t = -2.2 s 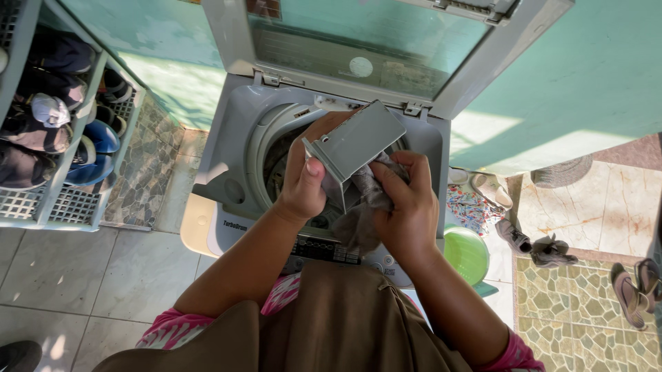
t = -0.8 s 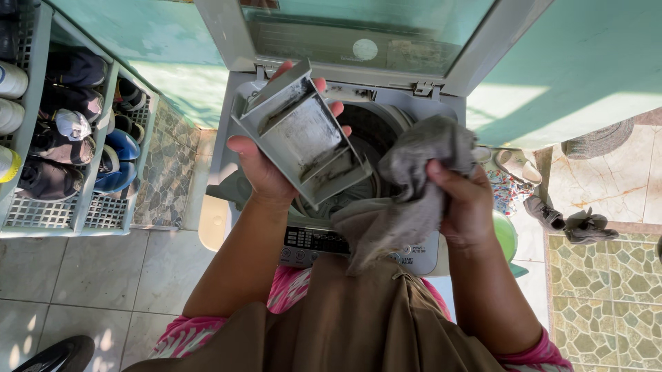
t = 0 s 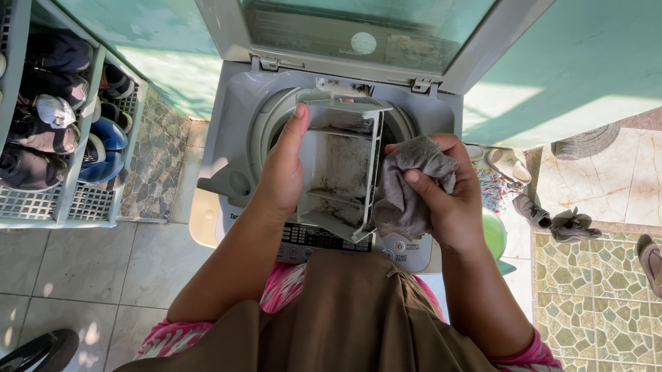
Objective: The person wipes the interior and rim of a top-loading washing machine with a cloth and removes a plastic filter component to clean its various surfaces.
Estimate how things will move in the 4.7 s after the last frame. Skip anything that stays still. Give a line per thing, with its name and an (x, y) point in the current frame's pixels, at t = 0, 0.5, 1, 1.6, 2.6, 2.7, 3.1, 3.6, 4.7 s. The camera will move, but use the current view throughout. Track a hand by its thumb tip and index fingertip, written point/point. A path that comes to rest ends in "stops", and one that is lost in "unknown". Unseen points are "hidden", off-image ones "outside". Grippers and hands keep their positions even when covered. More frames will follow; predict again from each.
grey plastic detergent drawer: (339, 170) (341, 173) (350, 168) (340, 163) (341, 152) (345, 171) (343, 171) (355, 164) (354, 168)
grey cloth: (412, 186) (404, 167) (401, 173) (383, 190) (381, 196) (374, 198) (352, 198) (387, 202) (342, 216)
left hand: (299, 103)/(348, 103) (303, 111)/(336, 99) (319, 100)/(331, 92) (310, 95)/(325, 101) (343, 122)/(369, 134) (340, 133)/(361, 141) (346, 139)/(358, 131) (325, 187)/(355, 99) (370, 183)/(361, 123)
right hand: (410, 172)/(421, 145) (409, 177)/(388, 160) (408, 179)/(390, 170) (385, 207)/(368, 197) (390, 199)/(394, 168) (391, 204)/(375, 180) (367, 224)/(336, 193) (395, 198)/(383, 172) (354, 221)/(328, 209)

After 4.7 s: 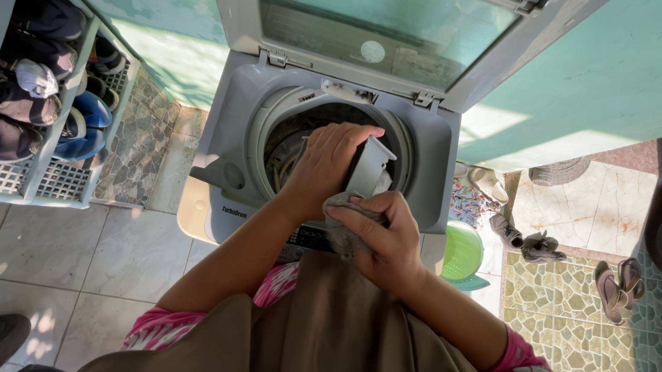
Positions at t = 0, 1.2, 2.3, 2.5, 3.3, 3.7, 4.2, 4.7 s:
grey plastic detergent drawer: (364, 174) (360, 178) (332, 135) (342, 151) (347, 169) (351, 181) (367, 185) (365, 185)
grey cloth: (349, 220) (382, 189) (366, 208) (401, 209) (362, 221) (359, 220) (393, 182) (380, 204)
left hand: (377, 190)/(376, 129) (366, 198)/(373, 136) (318, 123)/(326, 105) (326, 127)/(336, 104) (333, 145)/(350, 132) (341, 148)/(373, 137) (355, 150)/(386, 128) (339, 155)/(382, 141)
right hand: (359, 226)/(336, 212) (394, 189)/(377, 158) (392, 207)/(372, 174) (419, 194)/(406, 170) (382, 231)/(363, 207) (375, 230)/(356, 200) (389, 194)/(385, 159) (382, 211)/(372, 174)

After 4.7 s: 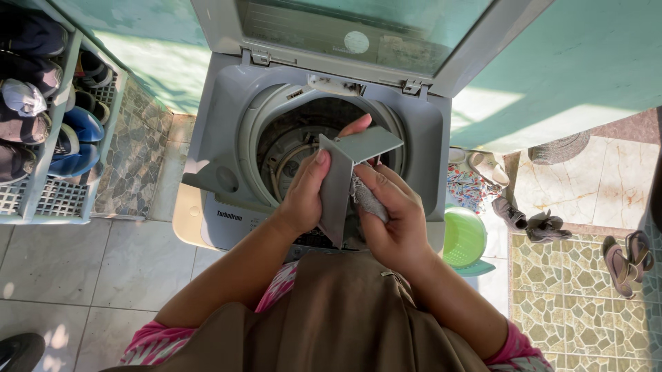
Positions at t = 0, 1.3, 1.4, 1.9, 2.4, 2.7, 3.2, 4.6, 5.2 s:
grey plastic detergent drawer: (351, 178) (337, 177) (337, 176) (336, 176) (338, 174) (346, 181) (342, 181) (335, 170) (330, 183)
grey cloth: (367, 196) (364, 179) (357, 199) (358, 192) (357, 193) (369, 187) (364, 201) (356, 184) (362, 177)
left hand: (322, 150)/(366, 132) (329, 146)/(349, 120) (323, 140)/(352, 119) (318, 139)/(356, 121) (326, 140)/(358, 122) (338, 149)/(359, 123) (331, 150)/(355, 125) (316, 137)/(355, 116) (314, 140)/(342, 121)
right hand: (371, 202)/(357, 166) (360, 181)/(356, 165) (361, 182)/(348, 157) (360, 187)/(353, 164) (359, 188)/(352, 158) (369, 177)/(363, 154) (368, 180)/(354, 159) (355, 185)/(350, 151) (366, 175)/(363, 152)

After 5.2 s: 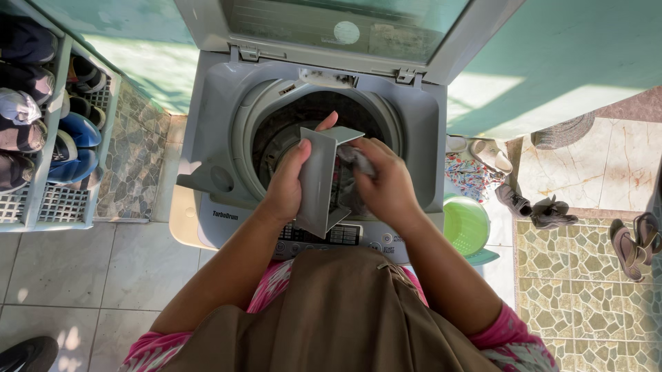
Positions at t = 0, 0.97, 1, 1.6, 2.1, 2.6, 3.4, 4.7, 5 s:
grey plastic detergent drawer: (325, 178) (327, 198) (325, 194) (364, 176) (365, 202) (363, 189) (363, 190) (291, 156) (291, 134)
grey cloth: (357, 170) (404, 169) (405, 170) (379, 123) (367, 189) (387, 172) (360, 140) (358, 117) (332, 108)
left hand: (307, 134)/(335, 114) (303, 142)/(369, 147) (298, 141)/(363, 138) (387, 186)/(335, 122) (349, 167)/(334, 145) (334, 162)/(341, 149) (338, 164)/(354, 162) (285, 136)/(269, 127) (290, 149)/(271, 127)
right hand: (361, 168)/(357, 145) (413, 144)/(402, 131) (420, 139)/(407, 131) (396, 112)/(384, 127) (380, 203)/(366, 170) (402, 157)/(381, 139) (370, 133)/(365, 127) (411, 101)/(396, 95) (347, 98)/(340, 93)

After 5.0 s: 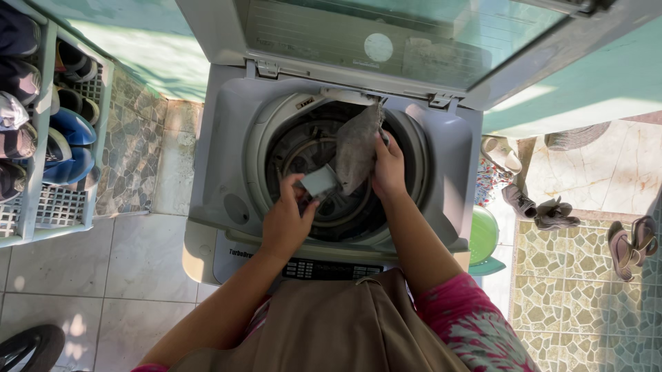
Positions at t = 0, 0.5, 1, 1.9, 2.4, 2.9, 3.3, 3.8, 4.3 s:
grey plastic detergent drawer: (317, 185) (316, 179) (318, 183) (319, 177) (316, 186) (321, 187) (316, 206) (342, 136) (334, 154)
grey cloth: (358, 147) (361, 96) (340, 97) (353, 107) (333, 107) (326, 206) (320, 211) (209, 113) (224, 92)
left hand: (316, 202)/(295, 177) (309, 199)/(298, 173) (312, 203)/(301, 178) (312, 199)/(303, 173) (310, 205)/(298, 181) (312, 202)/(307, 194) (280, 156)/(297, 156) (219, 128)/(198, 122) (246, 108)/(248, 98)
right hand: (377, 139)/(367, 130) (337, 98)/(352, 72) (338, 109)/(329, 88) (326, 99)/(342, 77) (338, 113)/(333, 93) (346, 168)/(327, 150) (329, 205)/(325, 173) (367, 142)/(340, 138) (338, 167)/(334, 155)

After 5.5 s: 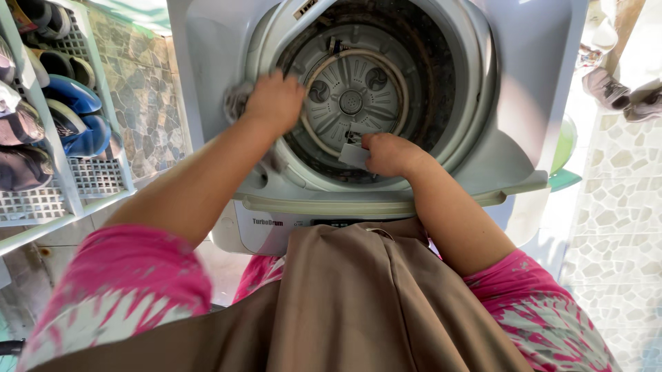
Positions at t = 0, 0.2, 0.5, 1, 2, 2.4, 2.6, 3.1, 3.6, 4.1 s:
grey plastic detergent drawer: (355, 150) (356, 146) (357, 142) (365, 117) (447, 102) (467, 111) (455, 110) (479, 120) (513, 200) (378, 252)
grey cloth: (246, 106) (254, 84) (305, 161) (265, 102) (393, 172) (417, 173) (421, 176) (385, 174) (388, 181) (277, 159)
left hand: (290, 105)/(294, 94) (294, 101)/(293, 98) (332, 184)/(328, 180) (279, 139)/(295, 112) (410, 169)/(403, 163) (412, 183)/(404, 175) (446, 165)/(448, 159) (392, 180)/(382, 179) (385, 193)/(376, 180) (282, 158)/(265, 162)
right hand: (372, 164)/(365, 149) (374, 160)/(366, 145) (376, 158)/(365, 143) (375, 141)/(375, 119) (452, 157)/(461, 135) (470, 160)/(480, 144) (462, 162)/(471, 146) (478, 172)/(492, 156) (507, 248)/(524, 242) (416, 289)/(415, 287)

